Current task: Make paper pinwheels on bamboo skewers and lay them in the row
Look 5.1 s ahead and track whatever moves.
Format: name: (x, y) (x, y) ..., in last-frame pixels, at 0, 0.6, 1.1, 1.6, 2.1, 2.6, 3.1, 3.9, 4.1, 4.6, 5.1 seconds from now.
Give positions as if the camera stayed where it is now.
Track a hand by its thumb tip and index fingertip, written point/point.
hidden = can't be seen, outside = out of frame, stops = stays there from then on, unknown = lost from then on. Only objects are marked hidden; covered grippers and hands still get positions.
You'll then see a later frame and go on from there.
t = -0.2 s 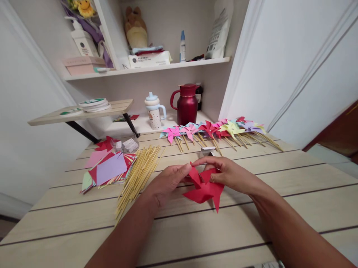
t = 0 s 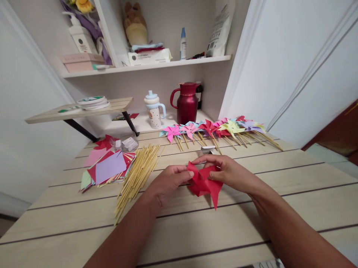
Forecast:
red paper pinwheel: (204, 182) (203, 169) (186, 159) (191, 161) (194, 161) (190, 161) (194, 164) (199, 160) (198, 162) (190, 164) (176, 158)
left hand: (197, 173)/(200, 174) (200, 167)/(200, 169) (185, 157)/(186, 161) (190, 160)/(191, 160) (195, 162)/(195, 162) (191, 163)/(190, 164) (183, 165)/(188, 169) (201, 167)/(190, 154) (201, 166)/(196, 159) (189, 160)/(189, 163) (176, 154)/(176, 159)
right hand: (210, 177)/(193, 166) (209, 149)/(204, 145) (198, 166)/(196, 158) (197, 164)/(201, 168) (198, 162)/(204, 167) (199, 162)/(200, 157) (198, 163)/(199, 140) (200, 157)/(199, 158) (198, 159)/(198, 159) (198, 156)/(197, 157) (192, 165)/(192, 165)

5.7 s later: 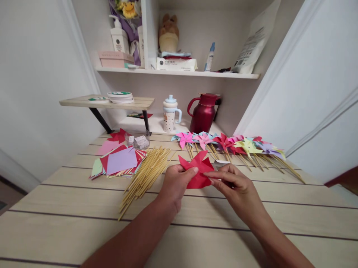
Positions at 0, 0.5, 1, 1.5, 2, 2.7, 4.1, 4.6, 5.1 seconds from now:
red paper pinwheel: (197, 170) (203, 172) (203, 172) (203, 173) (200, 167) (216, 174) (195, 163) (202, 169) (205, 170)
left hand: (200, 167)/(200, 170) (210, 174)/(206, 175) (206, 173)/(205, 175) (207, 177)/(206, 179) (197, 171)/(198, 174) (214, 174)/(204, 150) (194, 165)/(194, 167) (205, 170)/(206, 171) (205, 171)/(205, 172)
right hand: (212, 178)/(205, 173) (210, 179)/(207, 180) (209, 179)/(209, 183) (208, 179)/(210, 185) (220, 170)/(227, 151) (214, 174)/(211, 173) (225, 168)/(226, 166) (211, 175)/(213, 177) (226, 166)/(222, 158)

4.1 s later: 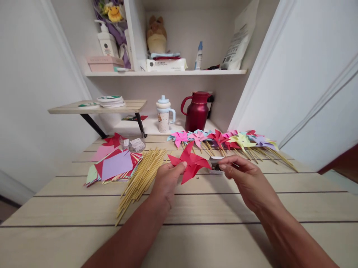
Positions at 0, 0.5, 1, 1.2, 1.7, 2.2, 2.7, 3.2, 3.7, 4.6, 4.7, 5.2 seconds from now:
red paper pinwheel: (189, 162) (196, 167) (199, 169) (206, 175) (206, 178) (207, 177) (208, 173) (206, 175) (205, 176) (207, 176) (206, 176) (193, 166)
left hand: (188, 164)/(189, 166) (199, 168)/(201, 169) (199, 169)/(199, 170) (205, 177)/(204, 177) (206, 177)/(203, 180) (202, 176)/(202, 177) (201, 170)/(200, 172) (209, 175)/(208, 177) (207, 176)/(207, 176) (207, 176)/(203, 182) (205, 175)/(202, 181) (191, 164)/(192, 165)
right hand: (219, 164)/(220, 162) (205, 173)/(208, 174) (219, 162)/(215, 155) (210, 177)/(205, 169) (206, 176)/(213, 182) (208, 173)/(212, 181) (209, 171)/(217, 178) (206, 173)/(213, 179) (206, 173)/(211, 181) (205, 176)/(211, 182) (205, 176)/(211, 182) (210, 174)/(211, 169)

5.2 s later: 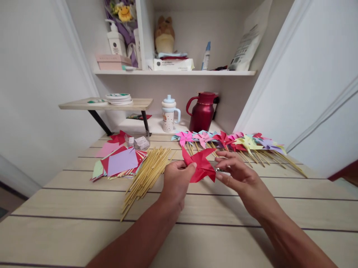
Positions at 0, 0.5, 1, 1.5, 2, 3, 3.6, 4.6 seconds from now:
red paper pinwheel: (199, 165) (203, 167) (205, 166) (209, 170) (209, 169) (200, 165) (210, 169) (210, 171)
left hand: (197, 163)/(198, 164) (204, 166)/(204, 167) (206, 166)/(206, 168) (210, 170)/(210, 175) (210, 170)/(209, 173) (201, 167)/(201, 167) (209, 172)/(207, 173) (213, 176)/(208, 172)
right hand: (216, 173)/(218, 168) (212, 175)/(211, 171) (212, 175)/(213, 174) (211, 173)/(214, 175) (211, 172)/(217, 170) (225, 160)/(225, 149) (213, 173)/(213, 178) (212, 175)/(210, 174)

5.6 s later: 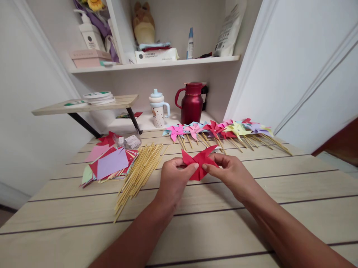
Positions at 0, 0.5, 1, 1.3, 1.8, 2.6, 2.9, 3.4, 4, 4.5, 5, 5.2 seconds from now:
red paper pinwheel: (200, 162) (198, 163) (186, 159) (171, 153) (173, 153) (176, 153) (176, 153) (175, 153) (176, 154) (177, 155) (181, 152) (189, 154)
small metal pin: hidden hidden hidden (194, 169) (194, 169) (194, 177) (195, 175) (194, 176) (195, 178) (194, 176) (196, 166) (199, 165)
left hand: (199, 164)/(198, 163) (199, 166)/(199, 166) (186, 161)/(187, 163) (172, 153)/(173, 156) (173, 154)/(173, 160) (176, 155)/(177, 159) (176, 155)/(176, 159) (176, 155)/(175, 162) (179, 155)/(176, 160) (179, 155)/(178, 159) (180, 155)/(178, 153) (187, 156)/(188, 157)
right hand: (203, 166)/(202, 168) (202, 168)/(204, 171) (210, 150)/(208, 155) (199, 163)/(202, 166) (196, 167)/(196, 169) (196, 179)/(199, 179) (198, 174)/(198, 177) (197, 175)/(197, 177) (196, 179)/(195, 178) (196, 176)/(196, 179) (198, 164)/(197, 167) (202, 163)/(201, 164)

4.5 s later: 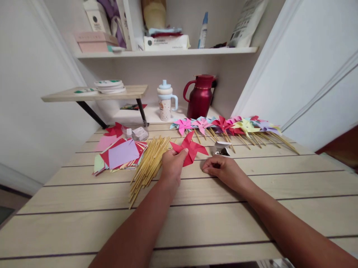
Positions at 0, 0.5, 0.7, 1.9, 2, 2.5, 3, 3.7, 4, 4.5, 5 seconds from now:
red paper pinwheel: (189, 148) (193, 145) (203, 148) (209, 150) (209, 150) (210, 151) (211, 152) (215, 155) (216, 154) (213, 153) (210, 152)
small metal pin: (203, 169) (209, 159) (214, 158) hidden hidden hidden hidden hidden hidden hidden hidden
left hand: (190, 149)/(189, 152) (191, 148)/(190, 146) (200, 150)/(201, 151) (208, 154)/(210, 157) (208, 153)/(210, 156) (207, 154)/(208, 155) (207, 154)/(208, 157) (207, 155)/(209, 156) (207, 155)/(211, 157) (207, 154)/(209, 156) (208, 154)/(208, 154)
right hand: (205, 169)/(205, 172) (211, 158)/(210, 160) (217, 157)/(215, 158) (217, 155)/(217, 159) (216, 155)/(216, 158) (216, 155)/(215, 158) (215, 155)/(214, 158) (215, 156)/(215, 156) (217, 154)/(226, 148) (219, 155)/(232, 147) (216, 155)/(215, 158)

